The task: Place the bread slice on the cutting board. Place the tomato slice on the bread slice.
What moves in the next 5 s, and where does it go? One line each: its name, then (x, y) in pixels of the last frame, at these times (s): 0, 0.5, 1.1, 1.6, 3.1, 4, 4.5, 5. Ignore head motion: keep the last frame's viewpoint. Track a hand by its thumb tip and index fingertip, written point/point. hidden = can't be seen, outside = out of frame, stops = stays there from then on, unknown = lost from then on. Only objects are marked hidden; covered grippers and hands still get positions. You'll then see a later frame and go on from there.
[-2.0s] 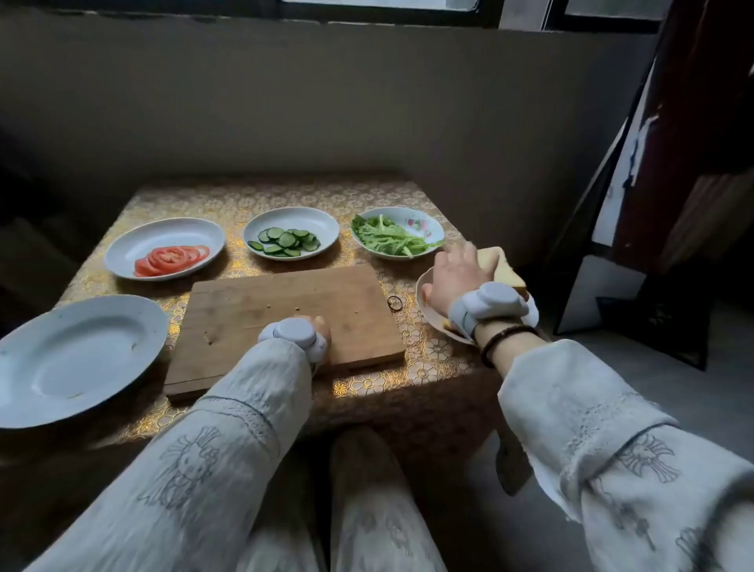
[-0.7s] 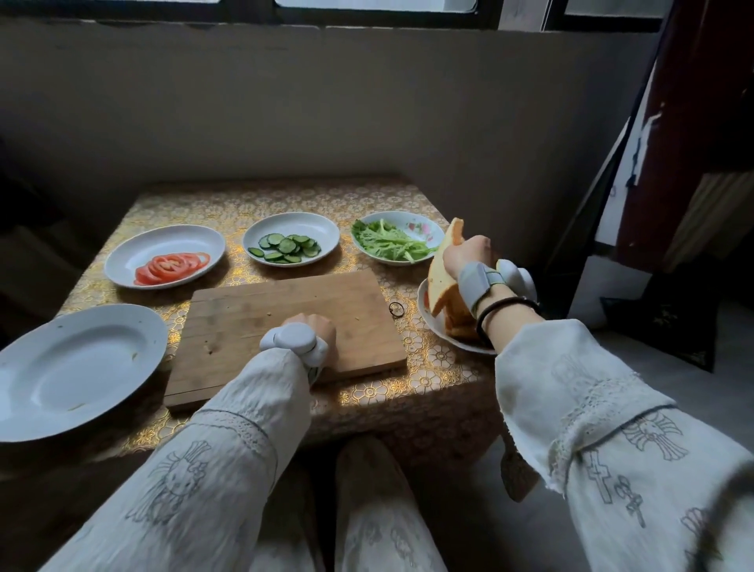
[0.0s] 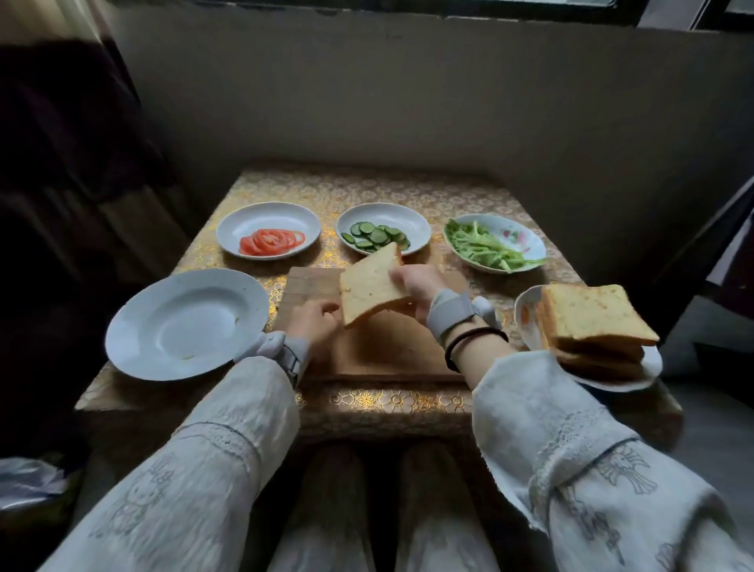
square bread slice: (372, 284) (381, 316) stops
red tomato slice: hidden hidden hidden (270, 240) (283, 234) (370, 323) stops
red tomato slice: hidden hidden hidden (275, 239) (298, 227) (397, 293) (398, 289) (374, 288)
red tomato slice: hidden hidden hidden (281, 238) (302, 225) (401, 293) (403, 288) (409, 283)
left hand: (328, 315)/(338, 309) (335, 322)/(350, 312) (306, 276)/(318, 282) (241, 238)/(247, 233) (283, 228)/(285, 225) (367, 305)/(367, 304) (382, 281)/(382, 287) (358, 277)/(363, 277)
right hand: (389, 281)/(386, 282) (410, 292)/(421, 307) (366, 266)/(373, 276) (290, 234)/(288, 226) (304, 213)/(304, 211) (400, 277)/(394, 275) (400, 272)/(395, 270) (415, 273)/(415, 272)

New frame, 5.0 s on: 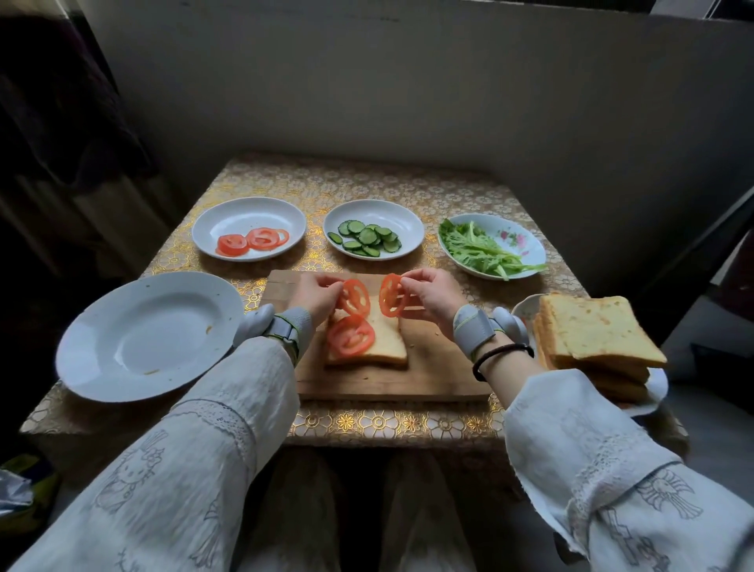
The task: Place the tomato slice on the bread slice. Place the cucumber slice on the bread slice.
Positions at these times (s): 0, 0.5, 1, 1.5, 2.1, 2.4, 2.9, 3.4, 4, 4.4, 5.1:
red tomato slice: (391, 295) (388, 339) (385, 325) stops
small cucumber slice: hidden hidden hidden hidden hidden hidden hidden (366, 229) (367, 283) (377, 297) (346, 309)
bunch of cucumber slices: hidden hidden hidden hidden (380, 239) (380, 239) (388, 237) (395, 233) (402, 253) (411, 265) (384, 284)
left hand: (337, 285)/(344, 285) (341, 299)/(339, 294) (340, 302)/(343, 299) (326, 300)/(346, 302) (341, 242)/(350, 232) (359, 235)/(363, 225) (365, 242)/(369, 230) (366, 230)/(365, 228) (369, 285)/(373, 281) (376, 291)/(374, 288) (356, 297)/(346, 288)
right hand: (399, 282)/(399, 282) (384, 314)/(388, 315) (382, 297)/(379, 295) (389, 282)/(383, 280) (387, 240)/(388, 233) (380, 244)/(380, 228) (395, 236)/(388, 230) (404, 232)/(396, 223) (398, 253)/(407, 243) (412, 265)/(418, 251) (383, 289)/(393, 274)

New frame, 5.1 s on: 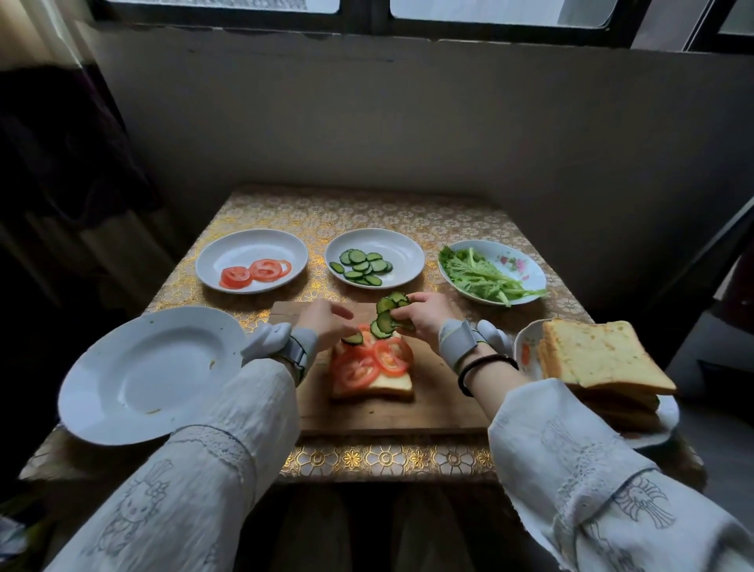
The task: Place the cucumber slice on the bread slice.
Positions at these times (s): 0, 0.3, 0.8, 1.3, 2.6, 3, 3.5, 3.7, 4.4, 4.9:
bunch of cucumber slices: (390, 313) (384, 313) (389, 325) (391, 330) (381, 335) stops
round cucumber slice: hidden (374, 329) (352, 360) (356, 365) stops
round cucumber slice: hidden hidden hidden (385, 340) (390, 375) stops
left hand: (362, 326)/(351, 317) (371, 317)/(364, 323) (359, 343)/(353, 341) (375, 337)/(371, 329) (363, 330)/(367, 327) (353, 329)/(370, 335) (344, 337)/(368, 335) (337, 338)/(366, 334) (342, 340)/(361, 333) (340, 319)/(359, 327)
right hand: (389, 318)/(398, 302) (380, 324)/(388, 308) (384, 336)/(388, 321) (391, 339)/(392, 328) (383, 341)/(388, 337) (401, 333)/(396, 334) (402, 330)/(388, 327) (396, 336)/(379, 333) (387, 344)/(380, 342) (389, 321)/(385, 324)

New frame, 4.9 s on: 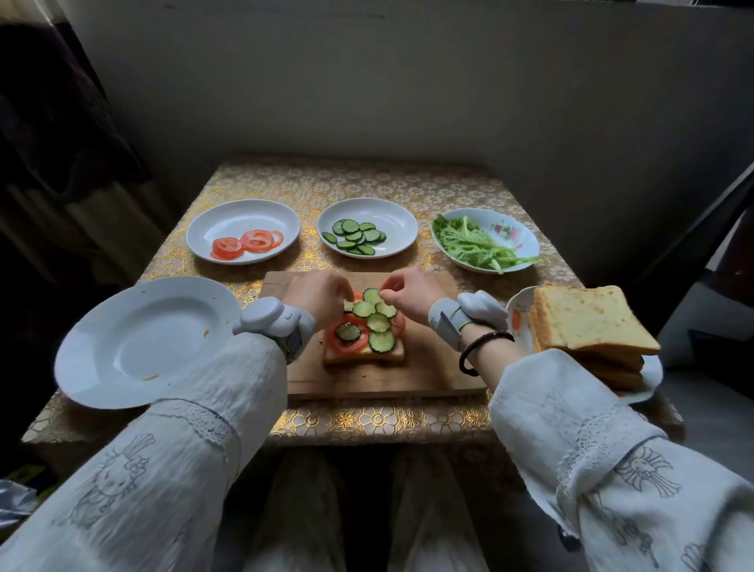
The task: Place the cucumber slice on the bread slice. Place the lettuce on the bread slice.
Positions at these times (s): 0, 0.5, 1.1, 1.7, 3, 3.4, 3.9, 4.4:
round cucumber slice: hidden (347, 244) (347, 241) (357, 303) (351, 332) stops
round cucumber slice: hidden (366, 249) (367, 243) (382, 278) (373, 307) stops
green lettuce leaf: hidden hidden hidden hidden (460, 237) (460, 237) (460, 237) (477, 247)
green lettuce leaf: hidden hidden hidden hidden (476, 240) (476, 240) (476, 240) (492, 221)
left hand: (332, 289)/(352, 297) (335, 242)/(342, 243) (339, 229)/(341, 237) (351, 287)/(354, 289) (354, 296)/(359, 302) (424, 260)/(427, 262) (447, 249)/(450, 255) (477, 250)/(477, 244)
right hand: (382, 291)/(378, 294) (374, 241)/(370, 245) (374, 235)/(372, 242) (392, 266)/(391, 278) (395, 290)/(390, 293) (480, 250)/(476, 258) (488, 247)/(483, 251) (525, 209)/(511, 218)

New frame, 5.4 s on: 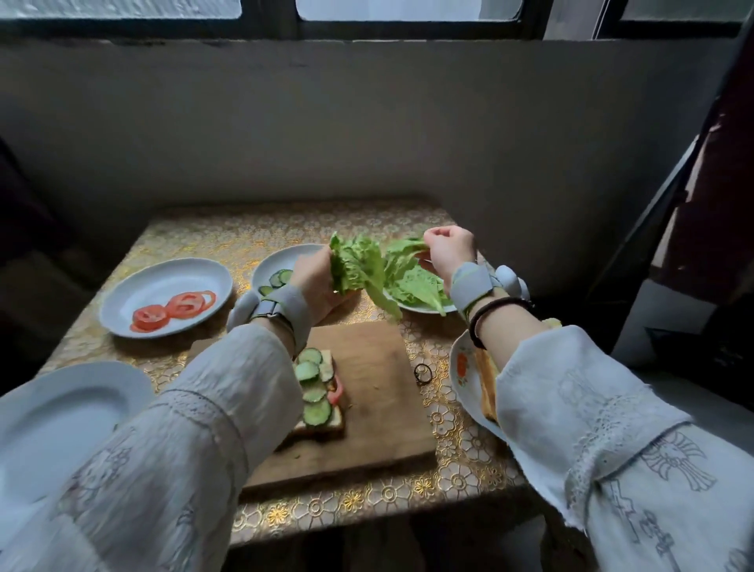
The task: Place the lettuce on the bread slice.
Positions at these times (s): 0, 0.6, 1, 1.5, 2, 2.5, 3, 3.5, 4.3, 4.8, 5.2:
green lettuce leaf: (359, 269) (267, 323) (287, 371) (271, 394) (281, 404) (272, 412) (264, 436) (189, 523) stops
green lettuce leaf: (403, 262) (322, 363) (349, 412) (392, 426) (392, 426) (400, 435) (396, 436) (311, 407) (290, 395) (293, 401) (309, 407)
left hand: (344, 256)/(357, 259) (266, 305)/(285, 305) (278, 335)/(292, 324) (285, 332)/(281, 332) (271, 364)/(262, 360) (292, 366)/(293, 356) (290, 370)/(282, 363) (316, 370)/(326, 378) (290, 376)/(274, 353) (291, 394)/(288, 380) (368, 356)/(377, 351)
right hand: (430, 236)/(425, 234) (351, 327)/(338, 328) (331, 335)/(330, 358) (311, 372)/(323, 385) (326, 370)/(338, 381) (338, 377)/(358, 383) (325, 369)/(341, 393) (330, 301)/(304, 309) (321, 353)/(325, 341) (330, 367)/(318, 366) (437, 335)/(425, 337)

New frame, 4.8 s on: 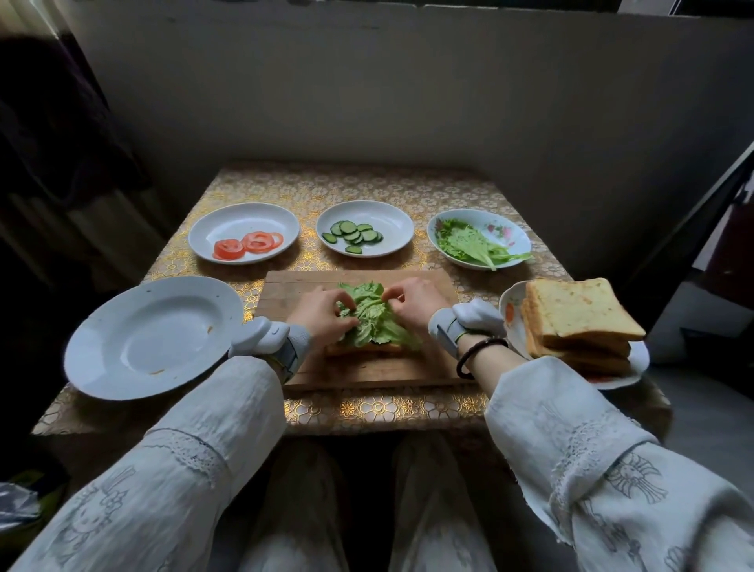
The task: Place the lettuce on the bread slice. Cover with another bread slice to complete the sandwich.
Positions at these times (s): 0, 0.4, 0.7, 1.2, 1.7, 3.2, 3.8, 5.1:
square bread slice: (365, 347) (365, 347) (365, 347) (365, 347) (365, 347) (365, 347) (362, 349) (342, 330)
square bread slice: (582, 310) (582, 310) (582, 310) (584, 308) (583, 299) (362, 308) (360, 311) (341, 295)
green lettuce leaf: (370, 314) (387, 315) (387, 315) (387, 315) (387, 315) hidden hidden hidden
left hand: (358, 318)/(354, 308) (432, 289)/(437, 288) (500, 306)/(510, 302) (536, 306)/(540, 289) (538, 300)/(546, 298) (318, 305)/(329, 301) (327, 302)/(332, 308) (315, 275)/(315, 291)
right hand: (393, 299)/(380, 300) (495, 277)/(480, 281) (595, 289)/(587, 286) (614, 300)/(626, 299) (599, 268)/(611, 272) (382, 284)/(387, 297) (393, 288)/(405, 307) (360, 269)/(372, 278)

